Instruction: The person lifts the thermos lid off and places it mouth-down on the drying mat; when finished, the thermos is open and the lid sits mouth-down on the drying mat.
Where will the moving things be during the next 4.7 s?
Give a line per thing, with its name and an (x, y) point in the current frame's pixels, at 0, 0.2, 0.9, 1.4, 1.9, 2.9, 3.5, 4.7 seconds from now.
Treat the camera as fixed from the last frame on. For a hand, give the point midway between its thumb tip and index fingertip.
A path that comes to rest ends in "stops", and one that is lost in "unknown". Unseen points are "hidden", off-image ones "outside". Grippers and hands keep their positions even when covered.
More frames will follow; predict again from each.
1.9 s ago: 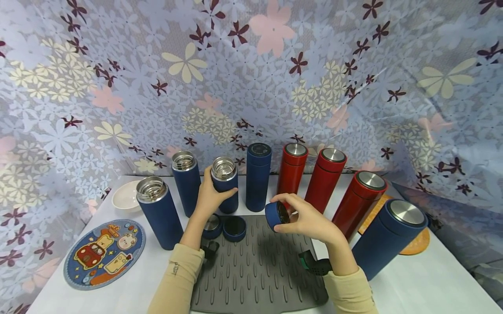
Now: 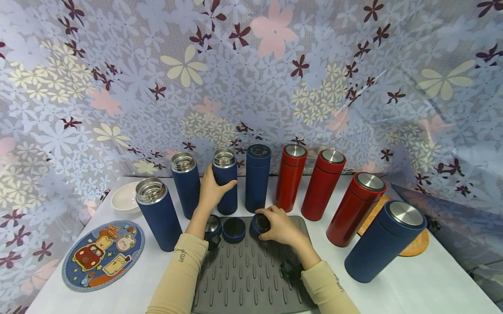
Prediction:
right hand: (263, 224) (262, 225) (262, 226) (260, 224) (276, 210) (297, 215) stops

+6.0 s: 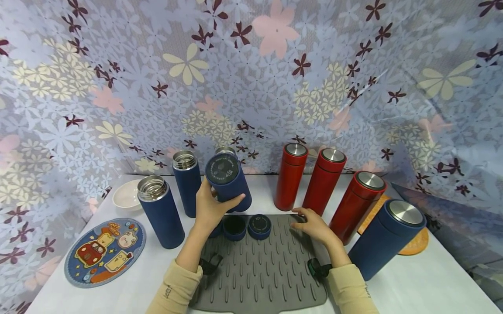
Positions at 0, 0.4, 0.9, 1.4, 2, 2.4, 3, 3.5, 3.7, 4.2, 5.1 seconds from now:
blue thermos body: (233, 189) (231, 193) (233, 202) (244, 208) (235, 216) (233, 217) (230, 222) (227, 221) (228, 222) (228, 223) (223, 221)
blue lid with black top: (223, 170) (222, 175) (232, 181) (262, 198) (285, 212) (282, 214) (277, 219) (276, 215) (277, 217) (278, 220) (273, 215)
left hand: (239, 181) (238, 185) (242, 189) (260, 202) (270, 212) (267, 213) (264, 219) (263, 217) (264, 218) (265, 220) (259, 216)
right hand: (297, 216) (298, 216) (294, 206) (289, 194) (282, 198) (280, 206) (276, 223) (281, 202) (281, 207) (282, 212) (279, 206)

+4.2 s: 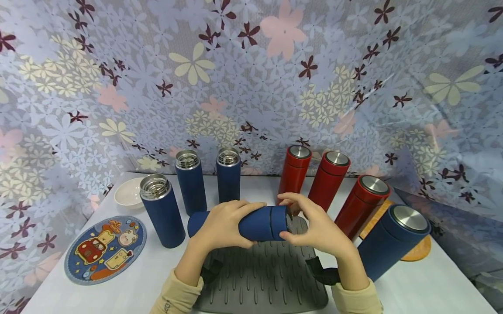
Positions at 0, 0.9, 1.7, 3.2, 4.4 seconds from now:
blue thermos body: (230, 224) (225, 222) (222, 222) (220, 222) (228, 217)
blue lid with black top: (281, 222) (276, 217) (274, 217) (272, 216) (295, 209)
left hand: (267, 222) (262, 218) (259, 218) (257, 218) (254, 209)
right hand: (285, 214) (281, 208) (282, 207) (281, 205) (299, 207)

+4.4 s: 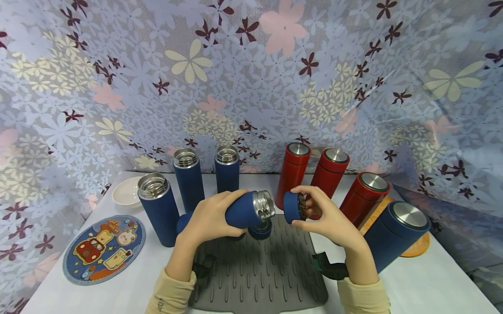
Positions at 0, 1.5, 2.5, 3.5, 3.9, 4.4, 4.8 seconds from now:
blue thermos body: (227, 216) (260, 184) stops
blue lid with black top: (295, 208) (297, 210) (288, 213) (284, 226) stops
left hand: (254, 208) (268, 178) (265, 167) (265, 168) unknown
right hand: (298, 206) (299, 208) (290, 210) (287, 225) (287, 222) (301, 213) (303, 215)

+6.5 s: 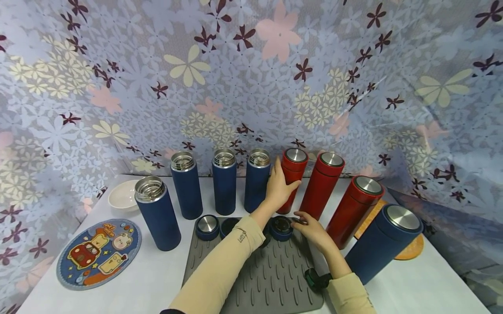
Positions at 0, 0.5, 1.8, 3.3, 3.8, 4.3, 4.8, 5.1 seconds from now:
red thermos body: (289, 185) (290, 189) (224, 205) (216, 214) (220, 221) stops
red lid with steel top: (295, 159) (296, 168) (234, 178) (266, 213) (267, 217) stops
left hand: (295, 167) (300, 175) (240, 188) (257, 210) (259, 216) stops
right hand: (298, 218) (298, 218) (297, 212) (265, 207) (269, 222) (269, 203) (271, 214) (271, 214)

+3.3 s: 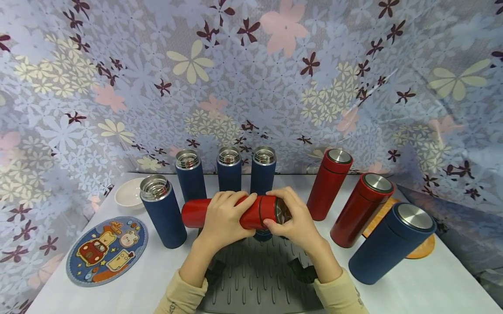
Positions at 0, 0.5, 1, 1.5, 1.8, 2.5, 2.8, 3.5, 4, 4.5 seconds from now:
right hand: (270, 206) (274, 221) (275, 202) (277, 214) (277, 213) (276, 217) (276, 204) (277, 203) (276, 213) (274, 207)

